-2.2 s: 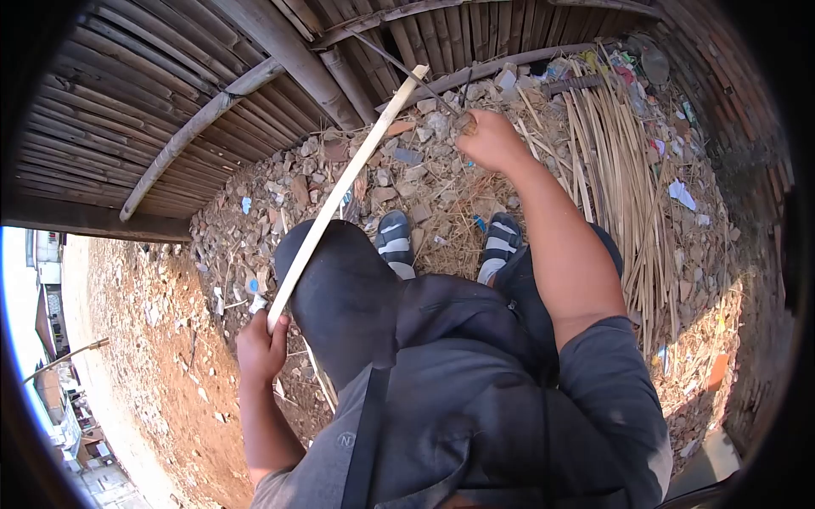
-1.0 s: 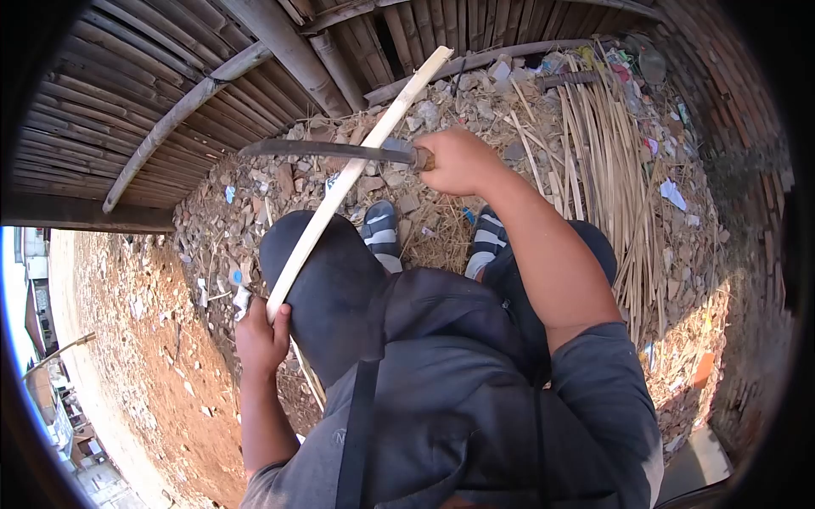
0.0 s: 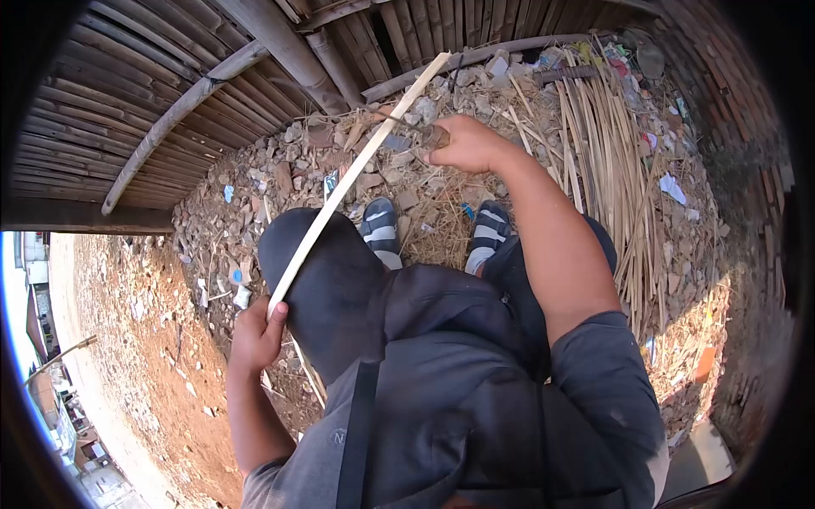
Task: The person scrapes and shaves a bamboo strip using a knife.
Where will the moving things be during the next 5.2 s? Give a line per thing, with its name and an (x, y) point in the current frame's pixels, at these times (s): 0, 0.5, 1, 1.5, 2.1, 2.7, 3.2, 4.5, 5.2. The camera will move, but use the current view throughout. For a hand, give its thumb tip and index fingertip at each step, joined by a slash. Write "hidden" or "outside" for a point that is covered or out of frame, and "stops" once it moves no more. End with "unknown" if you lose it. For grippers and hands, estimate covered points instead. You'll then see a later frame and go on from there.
long pale bamboo strip: (345, 183) (346, 168) (352, 178) (348, 192) (354, 184) (349, 181) (346, 193) (352, 187) (355, 204)
long knife with wooden handle: (382, 116) (402, 100) (333, 185) (340, 150) (320, 187) (321, 164) (351, 120) (358, 124) (391, 97)
left hand: (285, 301)/(273, 322) (279, 301)/(276, 323) (289, 315)/(285, 337) (298, 311)/(285, 333) (295, 314)/(288, 333) (292, 313)/(285, 328) (297, 312)/(289, 332) (283, 318)/(279, 338) (283, 324)/(268, 341)
right hand: (436, 157)/(433, 146) (442, 148)/(447, 127) (417, 195)/(411, 172) (414, 175)/(409, 166) (410, 193)/(403, 174) (407, 188)/(401, 166) (417, 162)/(418, 151) (445, 146)/(440, 123) (454, 137)/(456, 118)

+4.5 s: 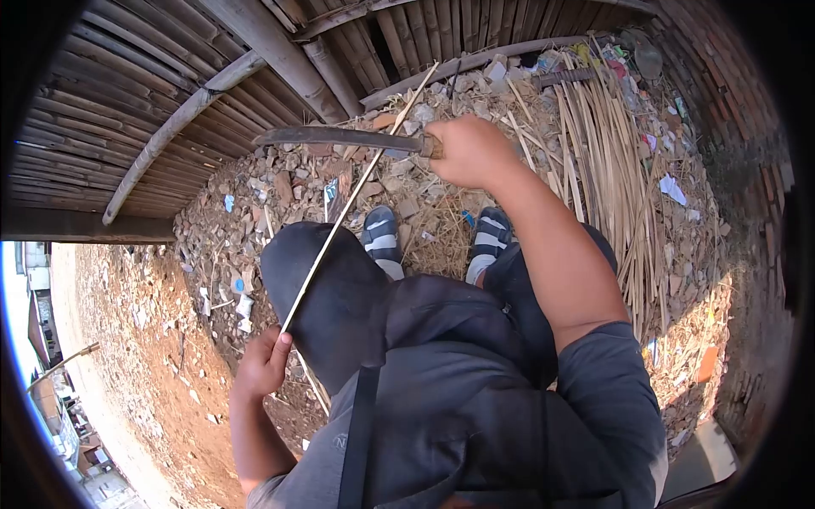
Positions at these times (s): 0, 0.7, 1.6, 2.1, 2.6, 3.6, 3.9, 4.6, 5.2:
long pale bamboo strip: (352, 200) (355, 217) (336, 187) (351, 194) (349, 196) (346, 199) (348, 197) (339, 187) (340, 183)
long knife with wooden handle: (357, 137) (389, 108) (466, 40) (343, 148) (331, 169) (414, 73) (437, 57) (370, 120) (374, 112)
left hand: (286, 332)/(283, 351) (286, 337)/(272, 354) (280, 333)/(273, 348) (287, 332)/(282, 342) (285, 326)/(278, 341) (279, 324)/(272, 340) (278, 321)/(273, 340) (287, 313)/(282, 329) (291, 314)/(283, 332)
right hand: (444, 158)/(439, 134) (453, 148)/(455, 129) (476, 108)/(488, 93) (427, 175)/(425, 157) (424, 181)/(419, 159) (453, 133)/(457, 114) (469, 124)/(473, 115) (415, 176)/(414, 167) (416, 172)/(415, 158)

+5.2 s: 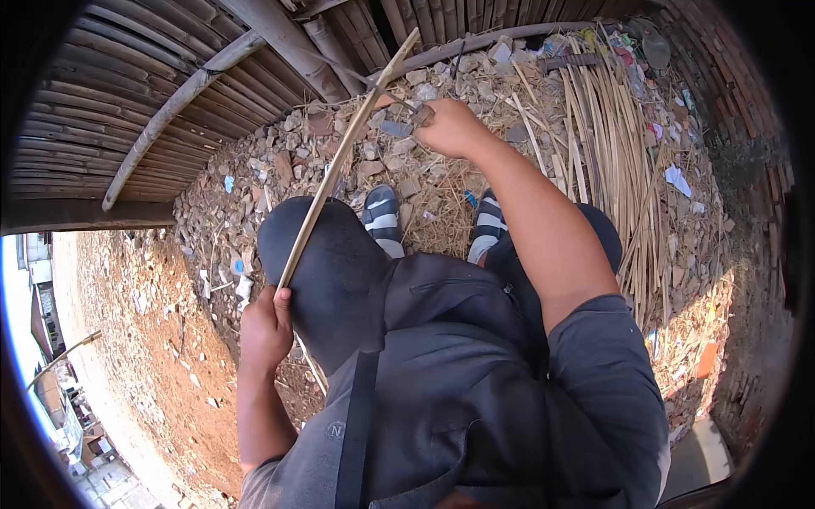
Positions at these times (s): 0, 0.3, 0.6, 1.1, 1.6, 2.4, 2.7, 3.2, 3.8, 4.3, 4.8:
long pale bamboo strip: (339, 158) (352, 155) (345, 174) (330, 195) (338, 181) (335, 149) (329, 170) (347, 135) (448, 39) (556, 8) (339, 100)
long knife with wooden handle: (374, 87) (349, 108) (346, 117) (406, 77) (457, 65) (301, 181) (309, 159) (349, 109) outside outside (348, 83)
left hand: (287, 292)/(279, 311) (286, 286)/(278, 307) (274, 304)/(275, 323) (263, 314)/(261, 339) (263, 318)/(263, 341) (280, 294)/(280, 315) (255, 280)/(242, 295) (286, 164)/(239, 153) (417, 163)/(376, 96) (483, 123)/(470, 120) (288, 252)/(284, 276)
right hand: (417, 147)/(416, 133) (422, 133)/(423, 120) (429, 140)/(428, 125) (447, 130)/(447, 119) (476, 101)/(484, 101) (387, 193)/(379, 167) (400, 170)/(391, 142) (440, 151)/(428, 118) (463, 67)/(468, 63) (549, 25)/(552, 34) (437, 127)/(436, 96)

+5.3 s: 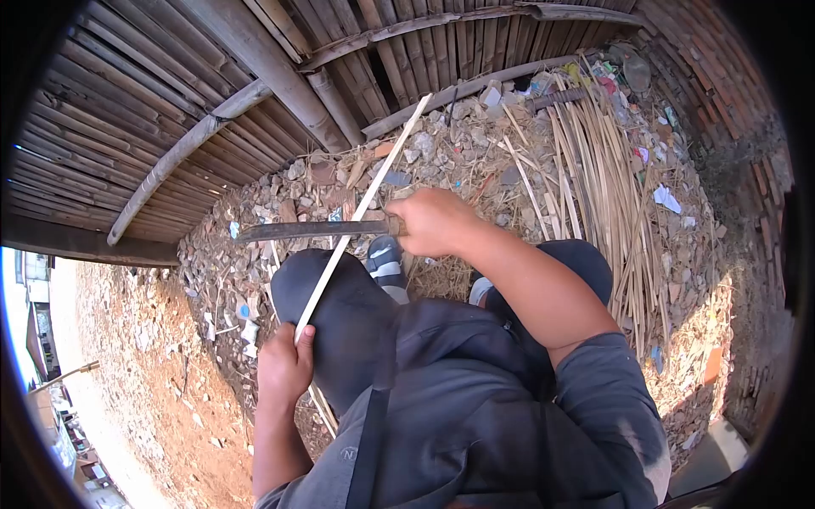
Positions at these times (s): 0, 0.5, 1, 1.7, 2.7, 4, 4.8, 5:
long knife with wooden handle: (321, 229) (359, 168) (331, 193) (383, 138) (337, 208) (384, 143) (391, 141) (374, 146)
right hand: (412, 228)/(405, 215) (418, 209)/(412, 191) (407, 222)/(399, 205) (435, 183)/(434, 172) (425, 216)/(417, 197) (437, 183)/(431, 175) (445, 184)/(437, 165) (447, 187)/(439, 164)

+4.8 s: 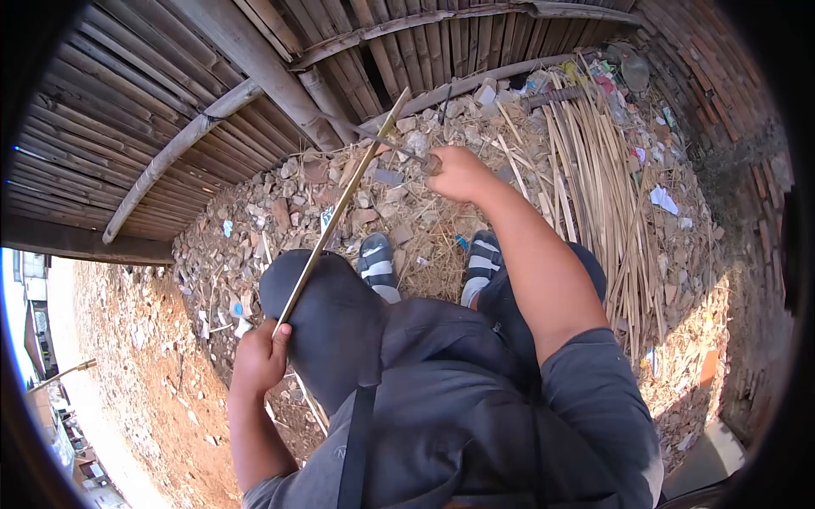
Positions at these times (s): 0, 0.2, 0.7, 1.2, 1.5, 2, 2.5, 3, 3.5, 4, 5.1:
long pale bamboo strip: (337, 211) (346, 210) (351, 206) (358, 218) (350, 216) (353, 212) (337, 215) (345, 228) (350, 222) (344, 221) (343, 221)
long knife with wooden handle: (379, 140) (361, 146) (357, 153) (352, 190) (356, 171) (400, 112) (362, 163) (340, 188) (314, 230) (353, 163) (346, 200)
right hand: (434, 184)/(427, 165) (436, 187)/(428, 164) (441, 175)/(432, 152) (438, 205)/(426, 175) (432, 200)/(425, 175) (469, 160)/(467, 131) (447, 193)/(438, 166) (410, 221)/(396, 198) (405, 229)/(398, 215) (420, 200)/(412, 188) (430, 208)/(421, 192)

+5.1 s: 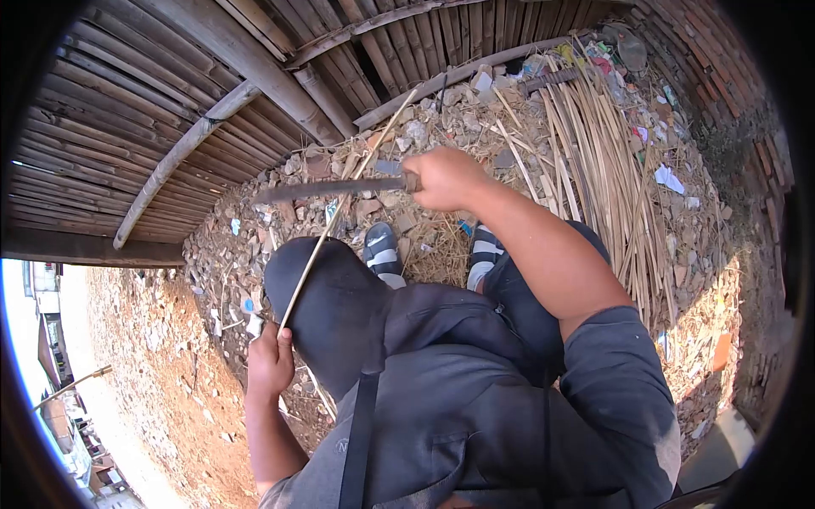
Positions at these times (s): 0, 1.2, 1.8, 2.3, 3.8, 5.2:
long pale bamboo strip: (340, 209) (335, 210) (321, 210) (317, 211) (330, 208) (345, 203)
long knife with wooden handle: (341, 187) (342, 173) (375, 110) (418, 80) (334, 154) (379, 120)
left hand: (287, 326)/(282, 341) (282, 328)/(278, 345) (272, 326)/(271, 346) (272, 342)/(278, 365) (285, 322)/(289, 347) (284, 323)/(290, 348)
right hand: (424, 191)/(415, 175) (429, 179)/(425, 167) (443, 147)/(435, 128) (462, 132)/(466, 115) (405, 188)/(398, 177) (447, 151)/(444, 127)

